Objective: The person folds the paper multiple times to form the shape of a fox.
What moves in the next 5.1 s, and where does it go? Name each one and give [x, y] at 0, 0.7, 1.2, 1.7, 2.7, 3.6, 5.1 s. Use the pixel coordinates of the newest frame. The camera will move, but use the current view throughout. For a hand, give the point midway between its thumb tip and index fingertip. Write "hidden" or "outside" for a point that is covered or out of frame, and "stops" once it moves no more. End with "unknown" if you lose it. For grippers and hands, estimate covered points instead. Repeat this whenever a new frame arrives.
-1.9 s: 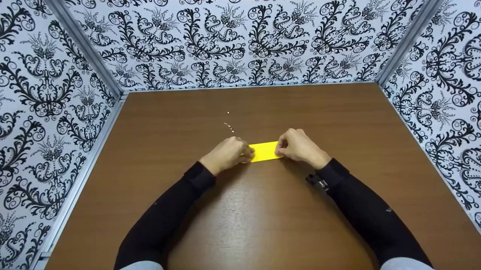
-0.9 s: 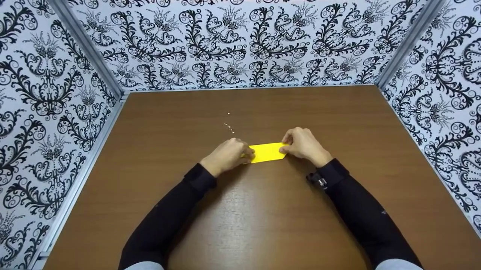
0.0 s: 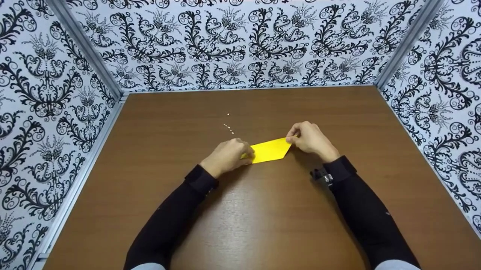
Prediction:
yellow origami paper: [265, 151] [259, 141] [258, 138] [259, 131] [264, 129] [264, 126] [258, 120]
left hand: [255, 162] [255, 136] [256, 138] [252, 134] [261, 137] [261, 132] [255, 125]
right hand: [289, 141] [287, 132] [285, 129] [283, 122] [277, 127] [271, 133] [268, 134]

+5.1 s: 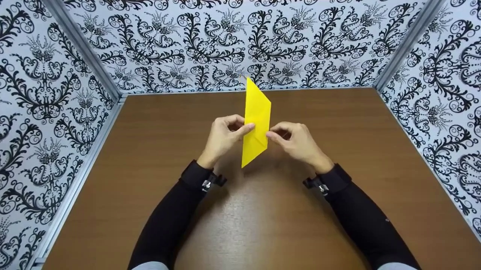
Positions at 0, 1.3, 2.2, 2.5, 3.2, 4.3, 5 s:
yellow origami paper: [257, 123] [258, 156] [263, 158] [263, 158] [264, 158] [260, 155] [260, 155]
left hand: [254, 128] [259, 152] [260, 159] [259, 163] [260, 166] [257, 160] [257, 159]
right hand: [268, 137] [278, 140] [287, 149] [289, 150] [290, 150] [273, 167] [268, 172]

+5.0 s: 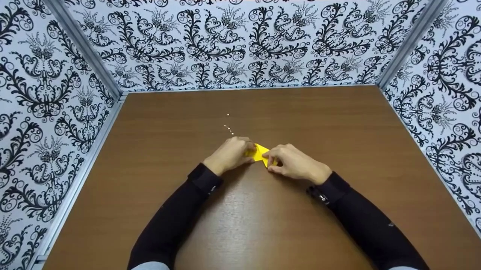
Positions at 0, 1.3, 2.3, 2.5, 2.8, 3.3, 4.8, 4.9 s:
right hand: [269, 170] [273, 152] [263, 147] [263, 148] [264, 148] [272, 152] stops

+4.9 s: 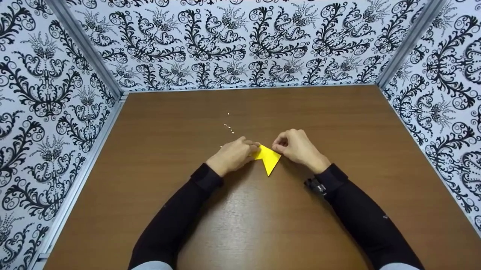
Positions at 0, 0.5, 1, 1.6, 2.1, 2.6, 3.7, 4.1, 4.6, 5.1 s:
left hand: [259, 158] [259, 157] [259, 156] [256, 156] [236, 147] [234, 150] [242, 145] [251, 155] [250, 152] [250, 149]
right hand: [275, 149] [270, 152] [270, 157] [269, 157] stops

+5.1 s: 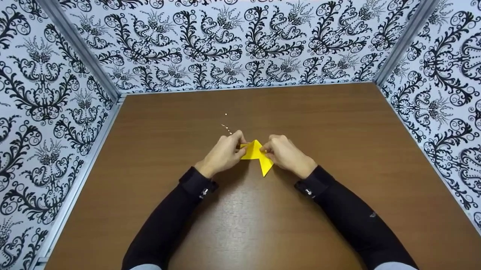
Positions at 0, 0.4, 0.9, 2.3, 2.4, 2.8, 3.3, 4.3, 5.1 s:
left hand: [247, 150] [248, 152] [249, 154] [255, 165] [254, 166] [252, 164] [251, 163] [254, 153] [248, 158]

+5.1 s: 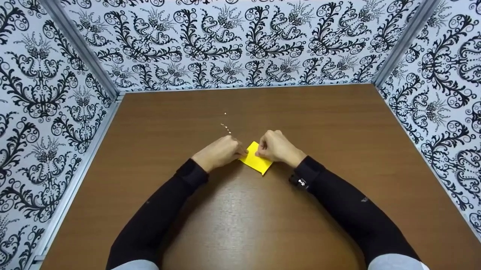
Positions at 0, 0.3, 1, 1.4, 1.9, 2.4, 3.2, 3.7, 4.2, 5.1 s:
yellow origami paper: [257, 157] [257, 158] [257, 158] [257, 158] [258, 157] [259, 158] [259, 158] [261, 149] [261, 125] [255, 127]
left hand: [247, 158] [242, 163] [238, 166] [249, 166] [256, 171] [257, 172] [257, 172] [251, 161] [239, 137] [233, 130]
right hand: [260, 156] [260, 156] [260, 157] [259, 156] [260, 156] [262, 147] [257, 145] [260, 134] [265, 113] [263, 130]

